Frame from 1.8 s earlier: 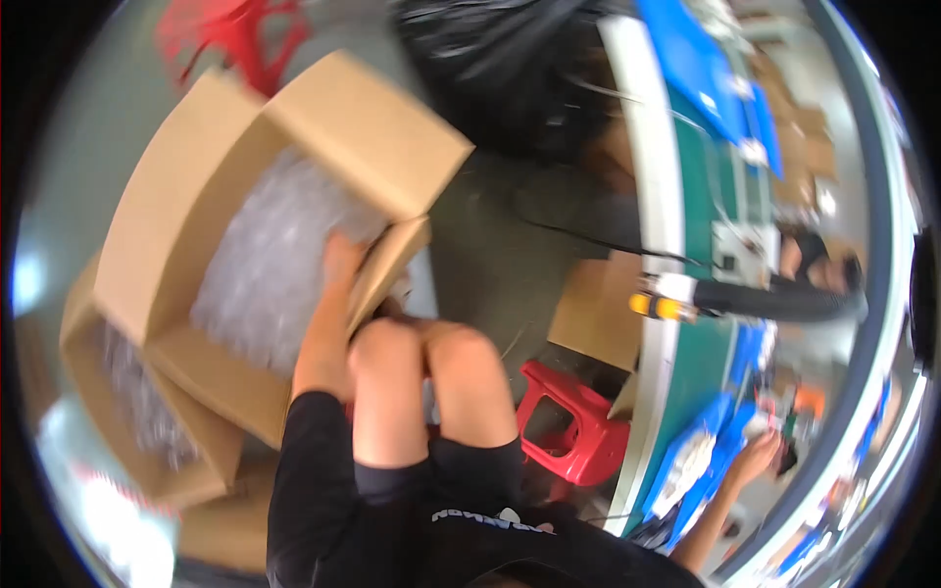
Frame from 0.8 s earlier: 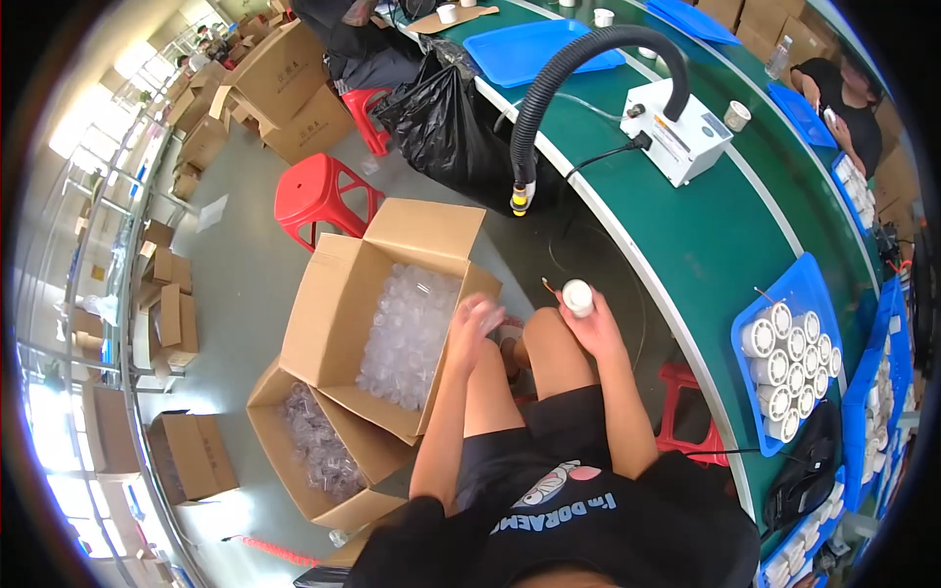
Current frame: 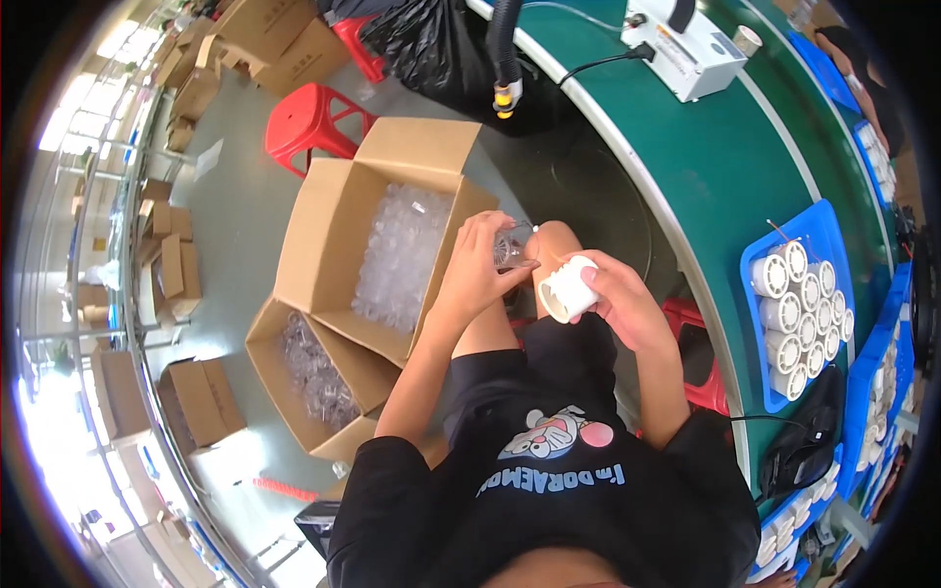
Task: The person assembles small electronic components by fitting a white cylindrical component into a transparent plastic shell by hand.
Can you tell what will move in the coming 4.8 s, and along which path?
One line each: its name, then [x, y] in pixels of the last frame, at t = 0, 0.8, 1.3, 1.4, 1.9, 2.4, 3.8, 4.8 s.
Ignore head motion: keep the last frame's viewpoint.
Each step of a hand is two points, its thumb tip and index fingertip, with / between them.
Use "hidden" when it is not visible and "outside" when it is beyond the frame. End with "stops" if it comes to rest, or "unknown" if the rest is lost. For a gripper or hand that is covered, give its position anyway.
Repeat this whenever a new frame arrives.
white cylindrical component with wire: [569, 288] [542, 331] [512, 371] [512, 372] [515, 374] [526, 349] [786, 95] [786, 95]
transparent plastic shell: [510, 248] [506, 342] [499, 378] [500, 380] [507, 379] [523, 354] [786, 95] [786, 95]
left hand: [531, 262]/[510, 218] [524, 352]/[521, 284] [529, 391]/[516, 336] [530, 393]/[516, 339] [533, 395]/[518, 339] [553, 365]/[520, 318] [452, 372]/[439, 361] [461, 218]/[451, 203]
right hand: [599, 266]/[573, 258] [564, 344]/[558, 293] [541, 394]/[542, 332] [539, 396]/[541, 335] [542, 395]/[541, 342] [524, 378]/[535, 312] [798, 222]/[809, 218] [769, 241]/[756, 243]

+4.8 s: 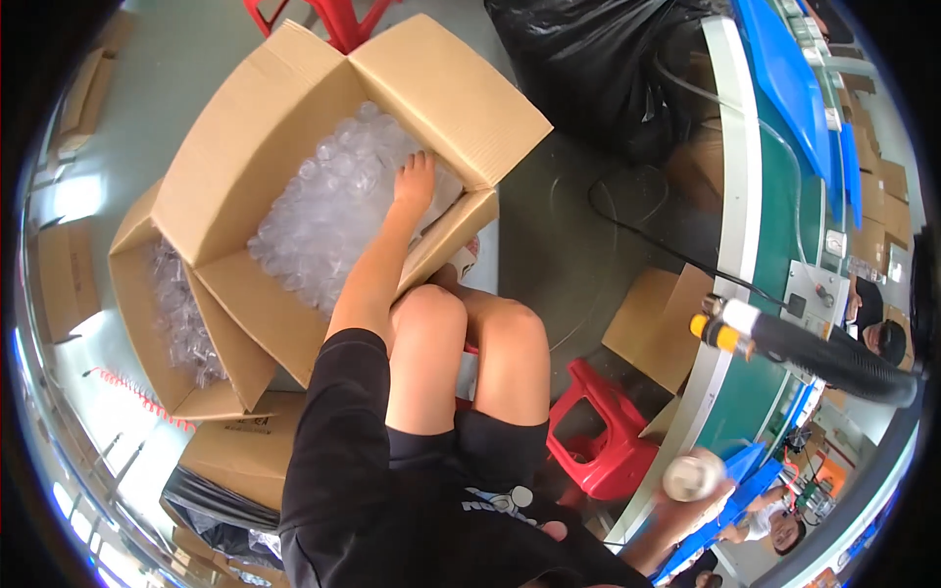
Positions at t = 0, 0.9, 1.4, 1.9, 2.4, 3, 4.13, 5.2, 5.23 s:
white cylindrical component with wire: [692, 476] [569, 388] [587, 468] [585, 540] [565, 587] [553, 568] [656, 570] [809, 364] [809, 362]
transparent plastic shell: hidden [585, 226] [595, 327] [539, 519] outside [546, 570] [653, 569] [809, 364] [809, 362]
left hand: [434, 183]/[432, 158] [584, 245]/[587, 189] [593, 340]/[605, 287] [534, 494]/[567, 478] [545, 555]/[580, 529] [549, 533]/[561, 503] [634, 552]/[646, 501] [389, 394]/[373, 366] [378, 394]/[362, 369]
right hand: [724, 476]/[713, 458] [588, 363]/[568, 351] [578, 453]/[597, 424] [567, 511]/[611, 498] [555, 560]/[586, 538] [540, 548]/[565, 523] [655, 552]/[659, 517] [809, 348]/[817, 355] [809, 347]/[818, 351]

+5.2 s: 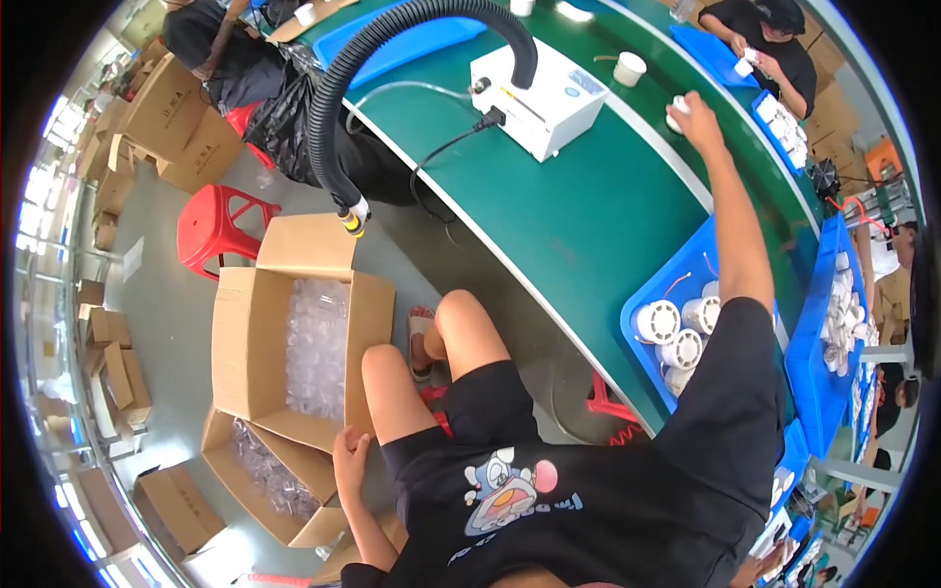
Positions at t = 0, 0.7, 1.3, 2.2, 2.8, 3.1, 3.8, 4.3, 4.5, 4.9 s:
white cylindrical component with wire: [678, 113] [618, 98] stops
transparent plastic shell: [678, 113] [618, 98] stops
white cylindrical component with wire: hidden hidden [527, 308] [377, 234] [495, 353] [472, 370] [456, 464] [440, 451] [442, 464] [443, 469]
transparent plastic shell: hidden hidden hidden [285, 328] [385, 226] [389, 325] [391, 447] [408, 456] [419, 473] [434, 473]
left hand: [371, 439]/[356, 429] [341, 382]/[336, 374] [364, 319]/[346, 316] [298, 318]/[281, 318] [411, 225]/[387, 214] [408, 334]/[390, 298] [410, 474]/[408, 426] [443, 485]/[424, 418] [456, 497]/[432, 433] [470, 497]/[438, 437]
right hand: [669, 107]/[686, 98] [675, 332]/[667, 285] [533, 272]/[529, 271] [397, 215]/[374, 220] [519, 338]/[497, 335] [487, 353]/[465, 340] [482, 469]/[434, 462] [471, 473]/[447, 430] [468, 489]/[448, 435] [475, 490]/[455, 452]

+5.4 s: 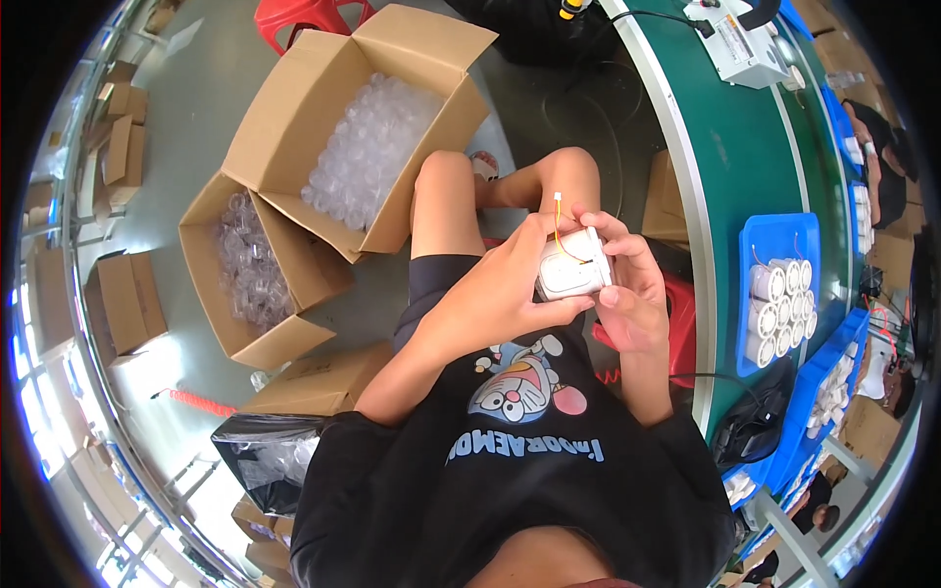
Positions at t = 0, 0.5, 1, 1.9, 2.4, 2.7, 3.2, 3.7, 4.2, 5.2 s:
white cylindrical component with wire: [573, 265] [565, 272] [565, 279] [752, 259] [846, 131] [828, 116] [824, 123] [797, 64] stops
transparent plastic shell: [563, 268] [557, 276] [558, 283] [749, 258] [845, 127] [827, 113] [824, 123] [797, 64] stops
white cylindrical component with wire: hidden hidden hidden hidden hidden hidden hidden [762, 293] [686, 178] [585, 141]
left hand: [582, 307]/[567, 226] [581, 316]/[561, 230] [582, 317]/[565, 234] [686, 290]/[683, 200] [414, 245]/[395, 238] [387, 287]/[377, 285] [390, 306]/[388, 310] [395, 279]/[395, 285] [383, 194]/[373, 190] [455, 78]/[459, 80]

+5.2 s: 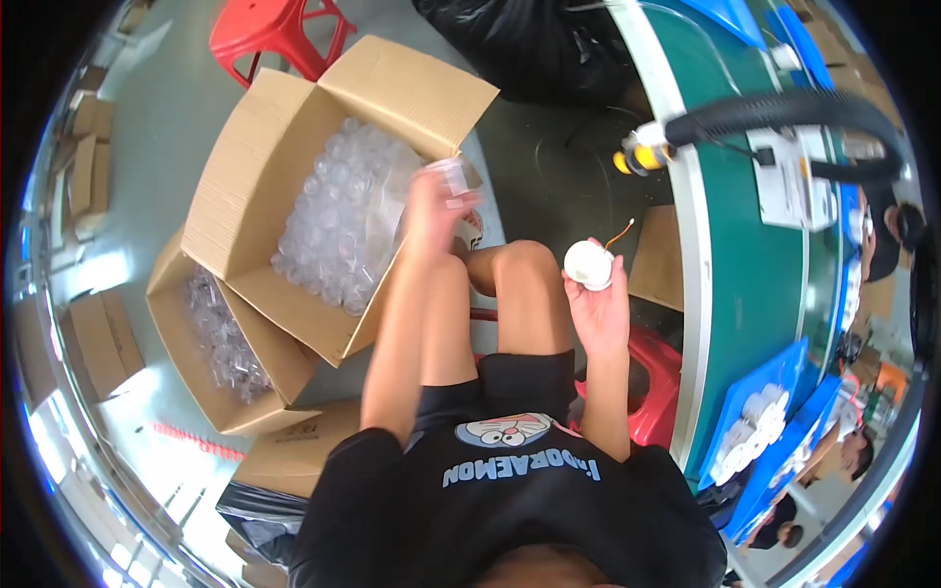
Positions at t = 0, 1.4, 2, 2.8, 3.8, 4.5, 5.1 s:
white cylindrical component with wire: [588, 265] [568, 429] [554, 457] [545, 449] [589, 471] [639, 510] [827, 216]
transparent plastic shell: [448, 179] [542, 430] [544, 461] [541, 454] [585, 474] [637, 514] [826, 216]
left hand: [439, 173]/[442, 165] [547, 449]/[550, 368] [541, 476]/[551, 407] [543, 462]/[541, 400] [600, 482]/[574, 427] [594, 454]/[638, 441] [347, 367]/[330, 354]
right hand: [626, 255]/[595, 239] [571, 459]/[607, 394] [554, 478]/[588, 434] [558, 468]/[586, 418] [644, 462]/[627, 430] [637, 516]/[671, 462] [818, 217]/[834, 220]

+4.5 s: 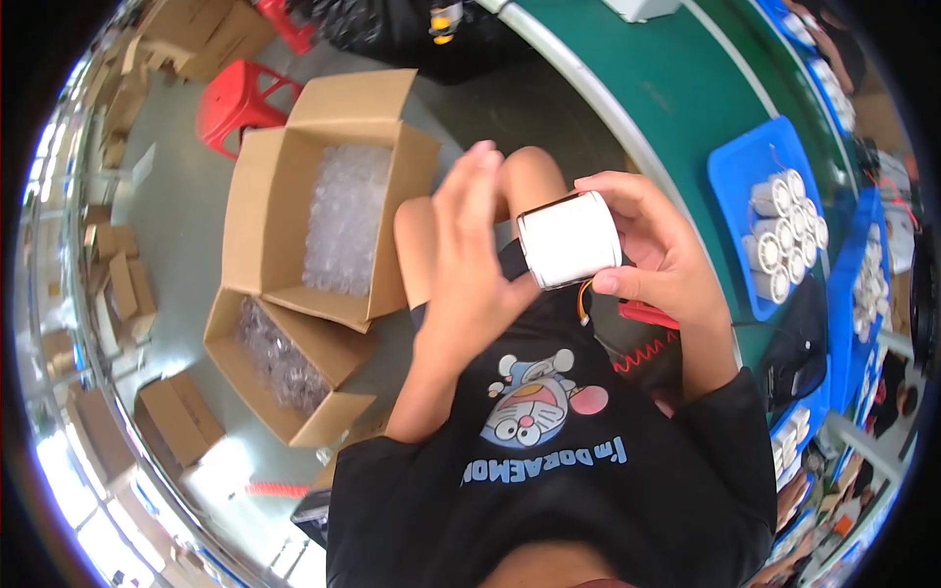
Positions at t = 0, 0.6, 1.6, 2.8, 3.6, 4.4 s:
white cylindrical component with wire: [569, 240] [730, 9] outside stops
transparent plastic shell: [566, 241] [728, 10] outside stops
white cylindrical component with wire: hidden hidden [757, 260] [507, 57] [519, 142] [474, 112]
transparent plastic shell: hidden hidden hidden hidden [345, 230] [373, 194]
left hand: [550, 254]/[503, 156] [381, 331]/[365, 327] [384, 210]/[383, 207] [380, 263]/[355, 259] [366, 220]/[340, 221] [370, 195]/[372, 187]
right hand: [603, 277]/[589, 186] [727, 18]/[743, 12] [757, 285]/[765, 243] [504, 48]/[483, 49] [536, 129]/[514, 129] [494, 95]/[475, 101]

